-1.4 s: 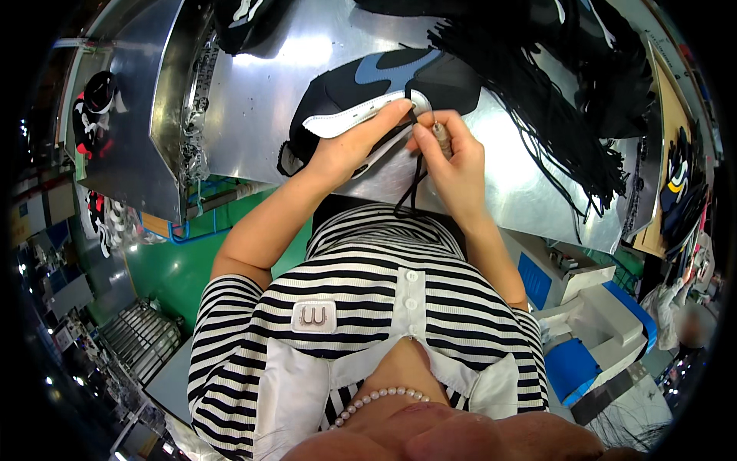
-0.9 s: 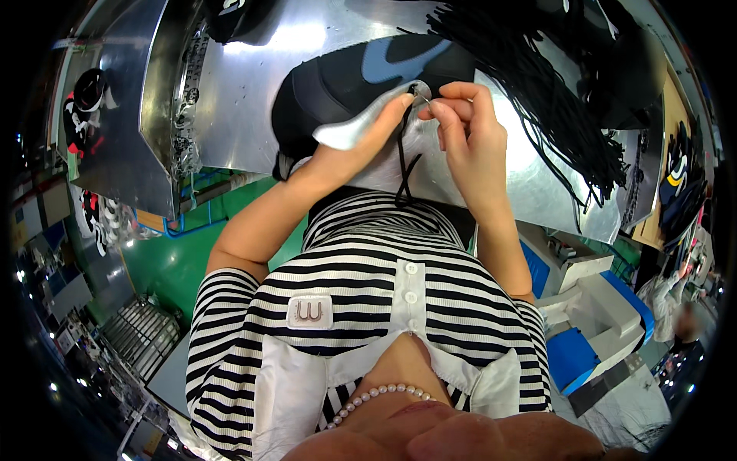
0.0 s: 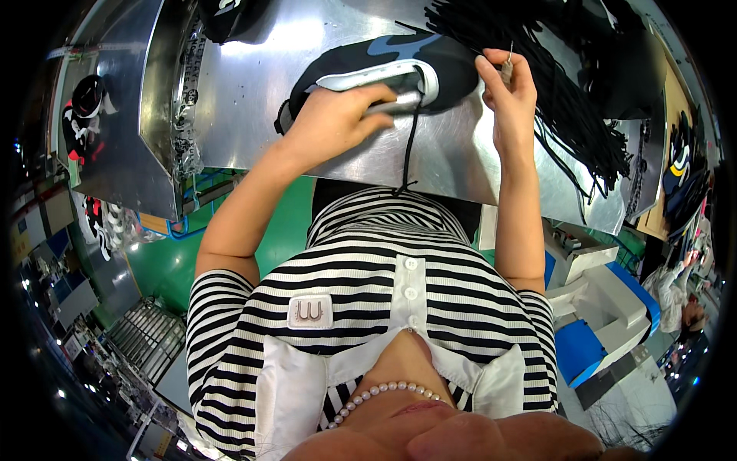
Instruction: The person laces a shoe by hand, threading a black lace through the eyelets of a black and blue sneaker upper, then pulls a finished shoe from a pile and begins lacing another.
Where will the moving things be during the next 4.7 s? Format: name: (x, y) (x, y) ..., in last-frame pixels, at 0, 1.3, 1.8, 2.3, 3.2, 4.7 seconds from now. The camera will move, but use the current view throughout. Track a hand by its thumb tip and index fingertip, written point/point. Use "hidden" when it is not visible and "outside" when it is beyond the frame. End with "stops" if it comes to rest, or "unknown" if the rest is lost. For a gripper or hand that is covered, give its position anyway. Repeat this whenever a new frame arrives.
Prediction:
black and blue sneaker upper: (386, 76) (384, 95) (388, 91) (397, 89) (393, 84) (399, 100)
black shoelace: (409, 144) (437, 68) (429, 68) (421, 94) (423, 94) (492, 116)
small lacing awl: (507, 69) (475, 60) (471, 55) (459, 131) (447, 114) hidden
left hand: (394, 124)/(390, 95) (408, 99)/(401, 87) (413, 103)/(408, 94) (415, 87)/(407, 77) (417, 91)/(402, 82) (413, 124)/(426, 111)
right hand: (474, 65)/(481, 60) (444, 54)/(436, 49) (445, 45)/(439, 38) (440, 124)/(449, 115) (432, 112)/(442, 106) (423, 120)/(438, 101)

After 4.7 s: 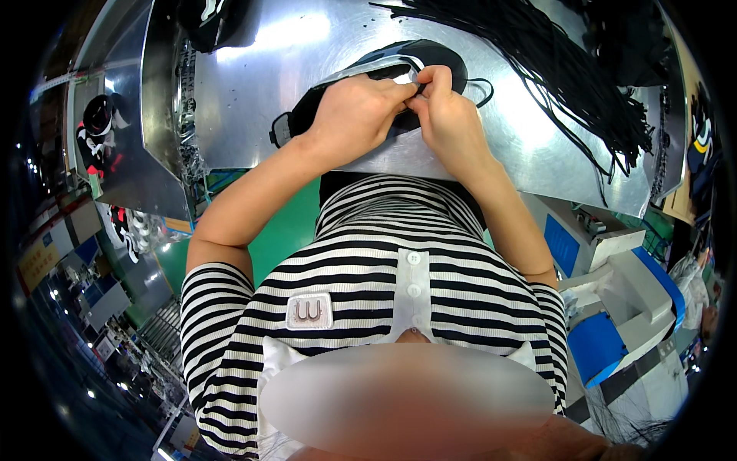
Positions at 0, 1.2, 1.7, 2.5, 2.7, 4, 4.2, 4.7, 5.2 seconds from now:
black and blue sneaker upper: (380, 83) (373, 89) (389, 67) (381, 80) (384, 79) (393, 66) (396, 60) (398, 60) (391, 61)
black shoelace: (484, 88) (418, 130) (398, 115) (448, 131) (442, 136) (249, 46) (395, 46) (403, 37) (390, 33)
small lacing awl: hidden (486, 75) (502, 71) (494, 80) (486, 83) (510, 78) (493, 61) (480, 59) (495, 29)
left hand: (398, 105)/(409, 91) (381, 77)/(384, 73) (278, 42)/(279, 37) (388, 94)/(392, 89) (397, 93)/(397, 89) (163, 66)/(162, 62) (358, 33)/(357, 30) (391, 21)/(392, 21) (371, 17)/(377, 16)
right hand: (409, 100)/(422, 78) (456, 77)/(463, 57) (477, 67)/(483, 53) (459, 68)/(471, 54) (449, 71)/(461, 57) (485, 65)/(488, 64) (468, 57)/(489, 52) (442, 65)/(457, 42) (478, 22)/(478, 14)

